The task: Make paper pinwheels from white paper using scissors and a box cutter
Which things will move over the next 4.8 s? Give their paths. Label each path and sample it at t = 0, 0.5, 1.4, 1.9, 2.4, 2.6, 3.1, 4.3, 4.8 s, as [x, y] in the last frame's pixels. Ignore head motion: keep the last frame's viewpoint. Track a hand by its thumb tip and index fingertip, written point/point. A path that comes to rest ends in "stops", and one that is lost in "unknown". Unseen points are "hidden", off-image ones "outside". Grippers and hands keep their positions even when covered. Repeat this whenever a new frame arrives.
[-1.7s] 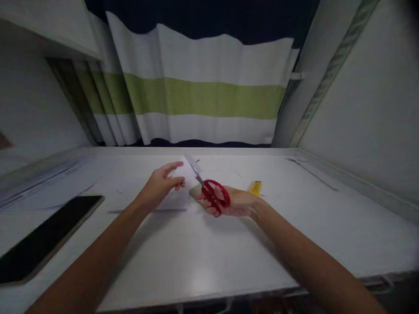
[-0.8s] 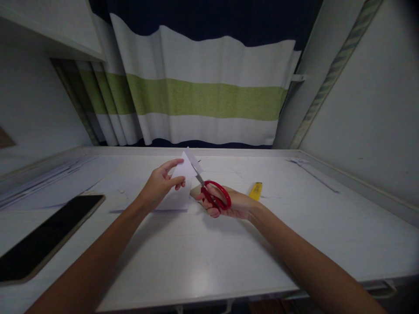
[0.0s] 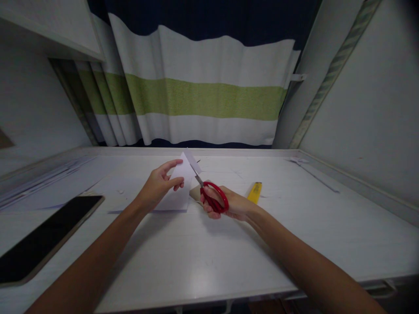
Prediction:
small white paper square: [183, 175] [184, 175] [179, 173] [185, 177] [191, 179] stops
left hand: [185, 179]/[184, 161] [184, 179]/[182, 161] [179, 182]/[183, 164] [184, 185]/[188, 169] [191, 189]/[194, 172] [193, 189]/[195, 171] [193, 190]/[195, 171] [194, 190]/[199, 174] [195, 190]/[200, 174]
right hand: [206, 187]/[203, 202] [206, 188]/[204, 202] [216, 201]/[206, 208] [216, 189]/[204, 207] [214, 184]/[200, 201] [214, 181]/[199, 201] [215, 180]/[199, 202] [219, 177]/[203, 201] [213, 180]/[197, 200]

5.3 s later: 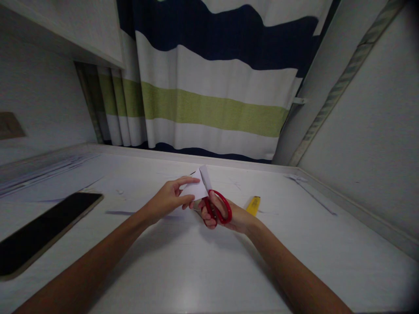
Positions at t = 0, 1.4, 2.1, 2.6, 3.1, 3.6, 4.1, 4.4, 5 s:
red-handled scissors: [211, 199] [209, 199] [208, 199] [216, 204] [215, 207] [216, 207] [218, 204] stops
small white paper square: [195, 187] [186, 193] [183, 191] [184, 192] [185, 194] [187, 198] [195, 203] stops
left hand: [196, 197]/[201, 182] [191, 184]/[195, 182] [188, 184]/[188, 178] [189, 186]/[189, 179] [189, 185]/[189, 179] [193, 189]/[192, 182] [200, 194]/[198, 186] stops
right hand: [212, 192]/[202, 208] [206, 198]/[203, 213] [205, 204]/[198, 210] [199, 211]/[203, 215] [206, 198]/[198, 221] [210, 193]/[196, 220] [209, 195]/[201, 228] [212, 195]/[202, 231] [209, 196]/[201, 237]

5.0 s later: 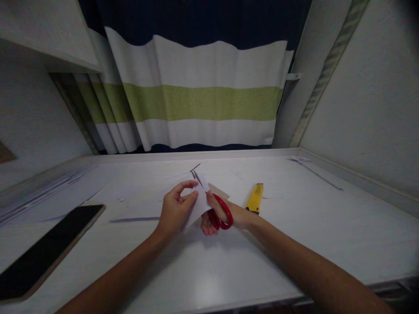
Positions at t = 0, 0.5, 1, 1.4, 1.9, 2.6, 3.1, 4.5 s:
red-handled scissors: [211, 200] [225, 186] [222, 188] [241, 189] stops
small white paper square: [198, 202] [197, 202] [193, 194] [201, 186] [201, 190] [204, 192] stops
left hand: [200, 192]/[197, 185] [200, 193]/[198, 191] [192, 186]/[191, 176] [201, 195]/[201, 181] [197, 190]/[196, 183] [197, 186]/[197, 185] [202, 195]/[200, 190] [200, 197]/[204, 189]
right hand: [207, 191]/[205, 233] [218, 185]/[225, 194] [217, 182]/[218, 189] [207, 189]/[208, 200] [209, 189]/[210, 196] [217, 187]/[204, 186] [215, 192]/[201, 183] [210, 191]/[211, 189]

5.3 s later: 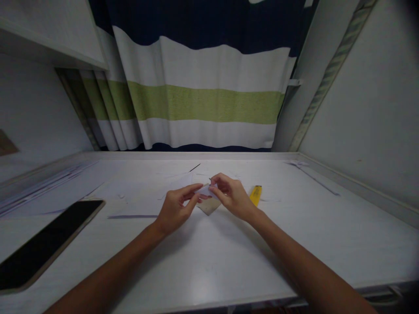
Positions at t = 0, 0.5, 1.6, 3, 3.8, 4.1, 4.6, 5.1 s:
small white paper square: [204, 192] [204, 192] [206, 191] [206, 197] [204, 197] [199, 187] [196, 207] [197, 205]
left hand: [201, 196]/[204, 187] [200, 196]/[205, 187] [199, 194]/[203, 183] [200, 198]/[204, 186] [197, 195]/[199, 183] [193, 189]/[192, 179] [201, 200]/[204, 196] [199, 194]/[204, 187]
right hand: [212, 190]/[211, 188] [212, 190]/[211, 189] [212, 191]/[209, 180] [209, 199]/[211, 205] [213, 212]/[207, 207] [219, 199]/[212, 194] [205, 206]/[209, 218] [202, 203]/[210, 217]

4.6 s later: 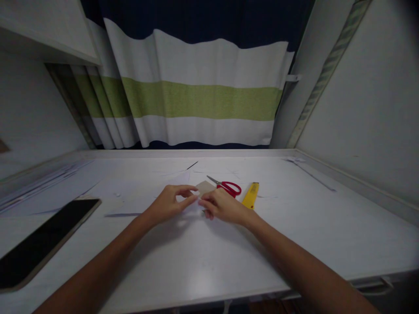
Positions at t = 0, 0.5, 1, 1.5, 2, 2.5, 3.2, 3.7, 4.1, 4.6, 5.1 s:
small white paper square: [192, 204] [193, 203] [196, 199] [199, 194] [192, 203] [188, 199] [202, 188] [199, 190] [193, 197] [197, 185] [195, 186]
left hand: [197, 198]/[201, 193] [195, 192]/[200, 185] [200, 193]/[199, 176] [197, 213]/[211, 216] [198, 193]/[198, 203] [190, 185]/[195, 190] [180, 182]/[185, 167] [193, 195]/[199, 179] [195, 192]/[195, 189] [195, 191]/[197, 183] [197, 201]/[200, 194]
right hand: [201, 204]/[206, 215] [198, 200]/[206, 214] [199, 194]/[204, 206] [206, 189]/[213, 200] [197, 199]/[200, 208] [208, 182]/[207, 192] [207, 185]/[212, 196] [204, 184]/[210, 195] [196, 195]/[199, 211] [198, 200]/[198, 206] [199, 210]/[197, 206]

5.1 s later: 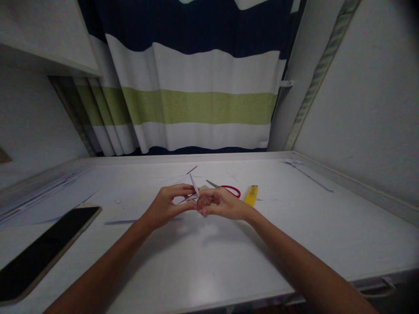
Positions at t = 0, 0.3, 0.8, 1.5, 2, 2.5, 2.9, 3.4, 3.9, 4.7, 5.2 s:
red-handled scissors: [224, 188] [224, 188] [224, 188] [224, 188] [224, 188] [224, 188] [224, 188] [224, 188] [221, 192] [199, 204] [195, 206]
small white paper square: [194, 191] [196, 194] [199, 194] [197, 197] [197, 195] [197, 188] [194, 186] [191, 181] [185, 178] [171, 168] [178, 175]
left hand: [198, 206]/[200, 199] [196, 201]/[202, 199] [193, 204]/[201, 199] [195, 211]/[198, 206] [193, 207]/[197, 207] [190, 198]/[195, 196] [184, 183]/[177, 173] [191, 190]/[188, 174] [181, 186]/[181, 168] [170, 178]/[167, 162] [176, 183]/[176, 166]
right hand: [199, 215]/[197, 211] [196, 209]/[195, 210] [197, 208]/[200, 211] [198, 212]/[203, 214] [199, 211]/[198, 214] [205, 196]/[200, 195] [200, 196]/[206, 183] [216, 181]/[217, 181] [227, 193]/[228, 194] [203, 213]/[199, 214] [212, 204]/[196, 214]

